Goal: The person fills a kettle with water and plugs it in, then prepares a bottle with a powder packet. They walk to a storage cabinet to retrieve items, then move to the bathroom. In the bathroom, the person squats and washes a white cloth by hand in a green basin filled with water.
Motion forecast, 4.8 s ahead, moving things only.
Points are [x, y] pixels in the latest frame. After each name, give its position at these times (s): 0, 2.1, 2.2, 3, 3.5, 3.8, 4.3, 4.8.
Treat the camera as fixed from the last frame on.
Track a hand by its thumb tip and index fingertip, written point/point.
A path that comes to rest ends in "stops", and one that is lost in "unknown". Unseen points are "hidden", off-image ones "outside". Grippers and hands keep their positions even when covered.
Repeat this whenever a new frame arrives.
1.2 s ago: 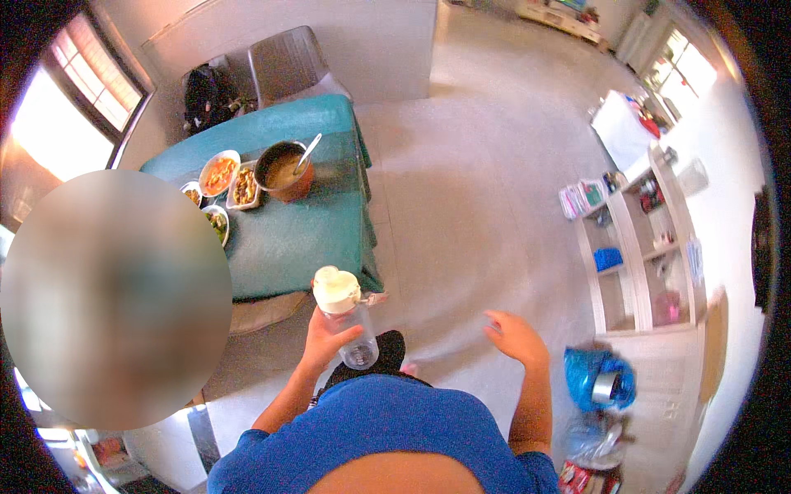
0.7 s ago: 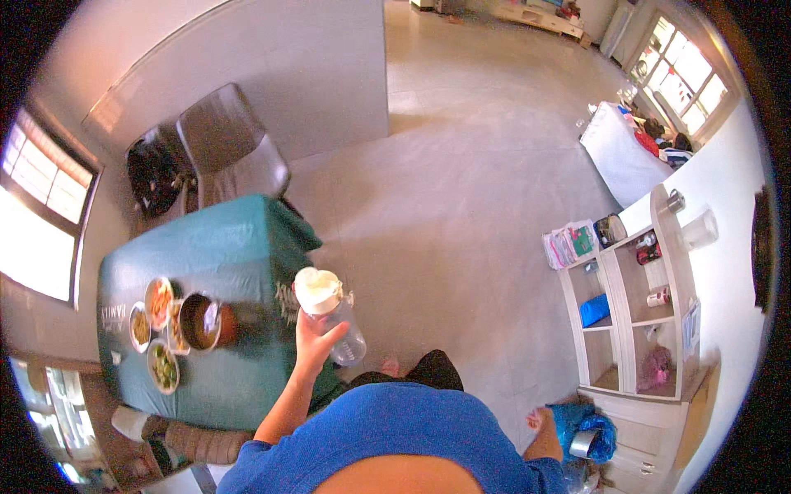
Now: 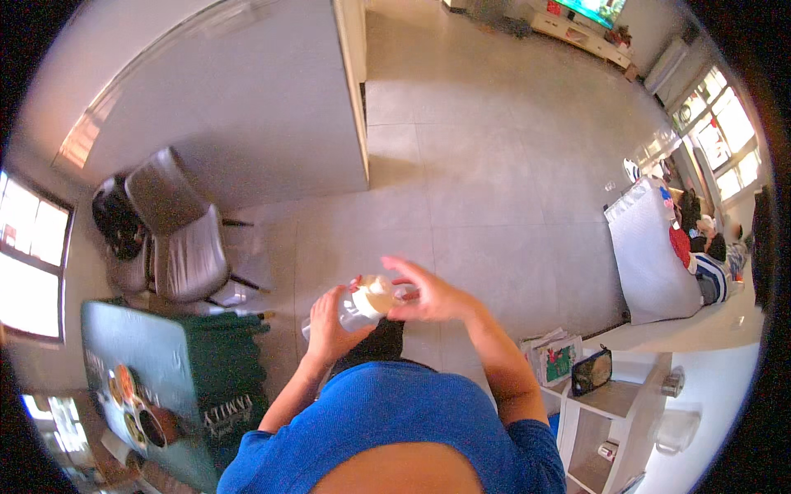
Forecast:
clear plastic bottle with cream lid: [350, 309] outside outside outside outside outside [386, 10] [378, 40]
white cabinet door with metal handle: hidden outside outside [363, 12] [385, 30] stops
left hand: [368, 326]/[346, 288] [385, 1]/[381, 3] [382, 0]/[378, 3] [377, 10]/[374, 10] [419, 35]/[418, 37] [424, 29]/[423, 32] [400, 12]/[400, 14] [386, 44]/[383, 45]
right hand: [394, 312]/[388, 264] outside outside outside outside outside [391, 4]/[385, 6] [382, 29]/[377, 32]

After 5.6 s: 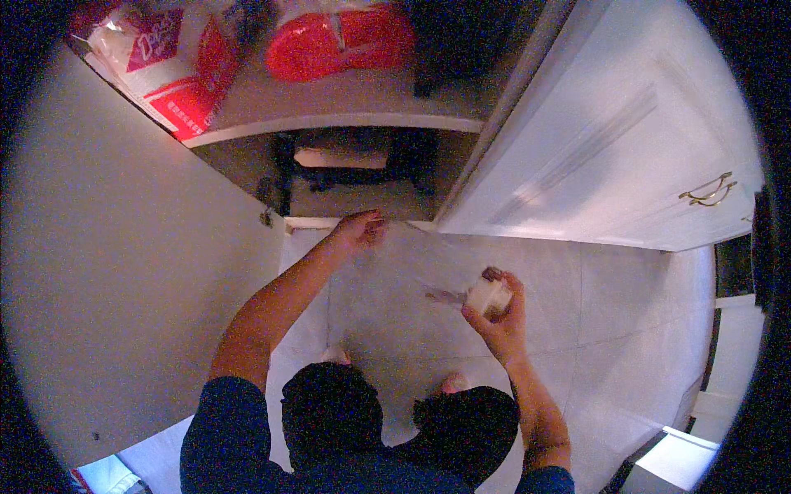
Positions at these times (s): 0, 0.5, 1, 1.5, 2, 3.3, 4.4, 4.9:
clear plastic bottle with cream lid: [426, 262] [420, 214] [431, 184] [409, 219] [382, 253] [419, 189] hidden hidden
left hand: [375, 210]/[381, 214] [410, 195]/[419, 197] [442, 165]/[434, 171] [394, 206]/[419, 219] [352, 230]/[395, 238] [435, 189]/[424, 169] [361, 146]/[354, 130] [374, 178]/[367, 154]
right hand: [467, 310]/[497, 274] [417, 251]/[416, 215] [429, 378]/[428, 351] [431, 377]/[428, 357] [428, 372]/[425, 356] [433, 368]/[430, 354] [443, 361]/[443, 350] [443, 359]/[442, 347]

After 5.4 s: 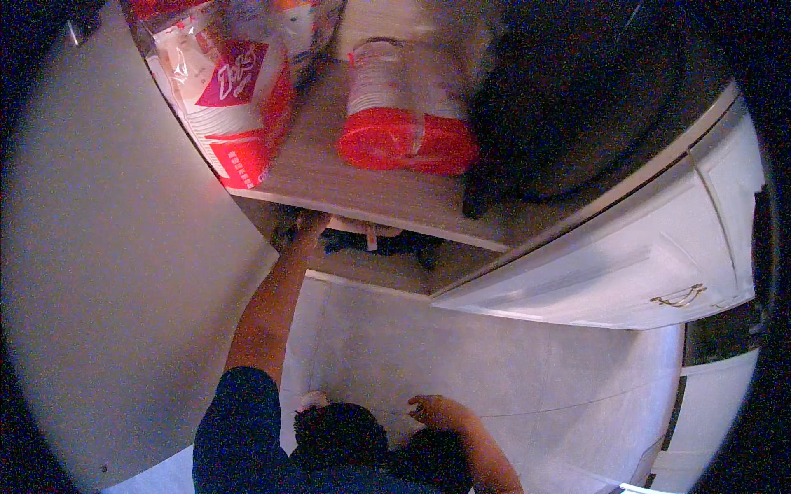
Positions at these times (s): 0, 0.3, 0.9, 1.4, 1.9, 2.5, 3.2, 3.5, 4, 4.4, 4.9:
pink zippered pouch: [358, 227] [363, 230] [360, 272] [266, 363] [342, 432] [354, 345] [355, 250] [335, 236] [320, 228] [308, 229] [267, 234]
left hand: [329, 208]/[326, 208] [317, 201]/[324, 205] [321, 292]/[323, 282] [269, 334]/[250, 299] [287, 378]/[277, 365] [309, 353]/[307, 319] [330, 252]/[331, 243] [313, 232]/[309, 217] [328, 212]/[323, 207] [311, 229]/[301, 219] [301, 247]/[298, 239]
right hand: [410, 414]/[411, 404] [410, 413]/[411, 403] [416, 380]/[419, 362] [385, 311]/[393, 270] [403, 305]/[411, 277] [396, 343]/[405, 314] [390, 413]/[388, 398] [398, 410]/[397, 396] [408, 407]/[407, 395] [405, 406]/[405, 395] [394, 394]/[394, 385]

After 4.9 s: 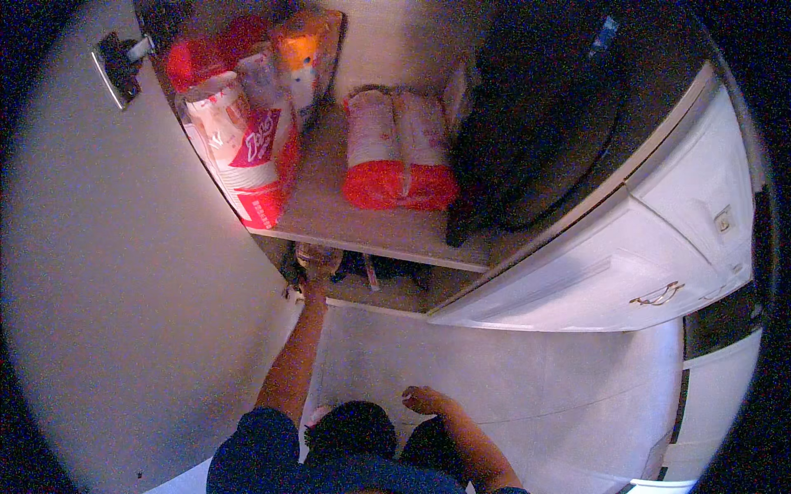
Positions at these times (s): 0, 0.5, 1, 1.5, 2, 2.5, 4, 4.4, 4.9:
pink zippered pouch: [318, 258] [366, 258] stops
pack of paper cups with red base: [398, 151] [398, 151] [407, 150] [400, 105] [378, 88] [386, 95] stops
pack of paper cups with magenta diamond logo: [243, 136] [243, 136] [243, 136] [243, 136] [243, 136] [243, 136] [309, 135] [319, 132] [441, 134]
left hand: [345, 272]/[343, 265] [394, 153]/[389, 152] [406, 181]/[384, 152] [380, 192]/[372, 148] [380, 202]/[384, 194] [385, 205]/[388, 198] [343, 378]/[345, 375] [337, 389]/[337, 386] [333, 389]/[333, 387]
right hand: [413, 405]/[413, 399] [394, 343]/[389, 331] [407, 234]/[413, 207] [384, 151]/[420, 125] [368, 139]/[409, 106] [371, 154]/[415, 120] [315, 203]/[347, 152] [311, 192]/[343, 148] [414, 190]/[450, 165]

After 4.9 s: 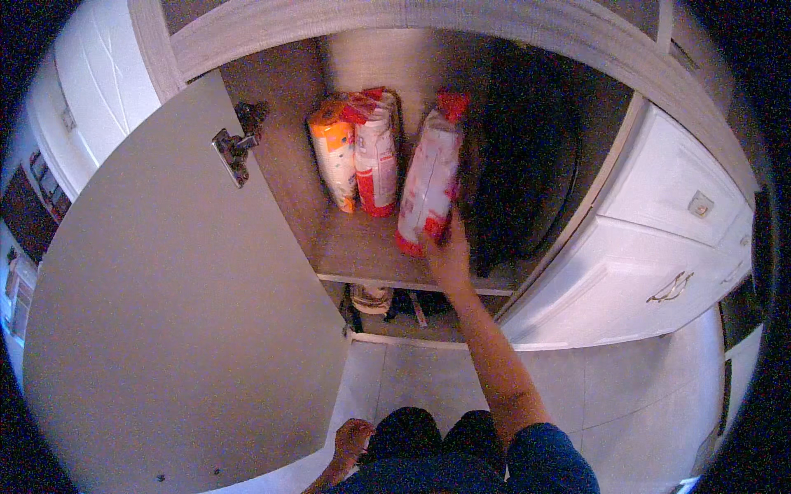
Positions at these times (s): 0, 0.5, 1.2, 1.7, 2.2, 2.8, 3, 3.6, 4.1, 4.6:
white cabinet door with metal handle: [185, 309] [185, 309] [207, 327] [297, 375] [425, 197] [397, 257] [397, 257] [397, 257] [397, 257] hidden
pack of paper cups with magenta diamond logo: [431, 177] [414, 154] [428, 161] [428, 161] hidden hidden hidden hidden hidden hidden
left hand: [371, 429]/[370, 427] [361, 449]/[363, 448] [228, 426]/[225, 418] [358, 430]/[343, 413] [474, 321]/[464, 308] [420, 444]/[414, 430] [430, 455]/[421, 442] [394, 479]/[388, 469] [551, 416]/[539, 414] [664, 405]/[654, 407]
right hand: [417, 234]/[445, 204] [412, 202]/[443, 173] [427, 407]/[407, 394] [427, 459]/[420, 426] [491, 335]/[501, 341] [511, 472]/[516, 470] outside [639, 486]/[631, 487] unknown

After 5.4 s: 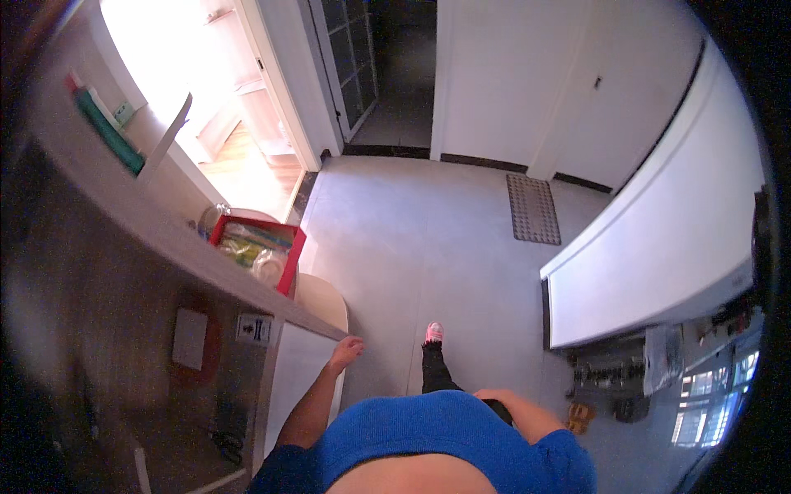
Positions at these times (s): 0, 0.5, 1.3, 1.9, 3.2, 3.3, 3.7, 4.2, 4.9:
left hand: [355, 347]/[356, 344] [340, 319]/[341, 322] [312, 156]/[312, 158] [325, 134]/[325, 137] [350, 73]/[350, 73] [353, 71]/[353, 72] [374, 55]/[374, 58] [369, 61]/[368, 65] [405, 50]/[405, 52]
right hand: [464, 402]/[464, 404] [449, 261]/[451, 266] [451, 75]/[454, 75] [476, 25]/[485, 26] [455, 90]/[455, 96] [439, 92]/[438, 96] [422, 48]/[423, 52] [421, 34]/[422, 40] [457, 44]/[457, 47]

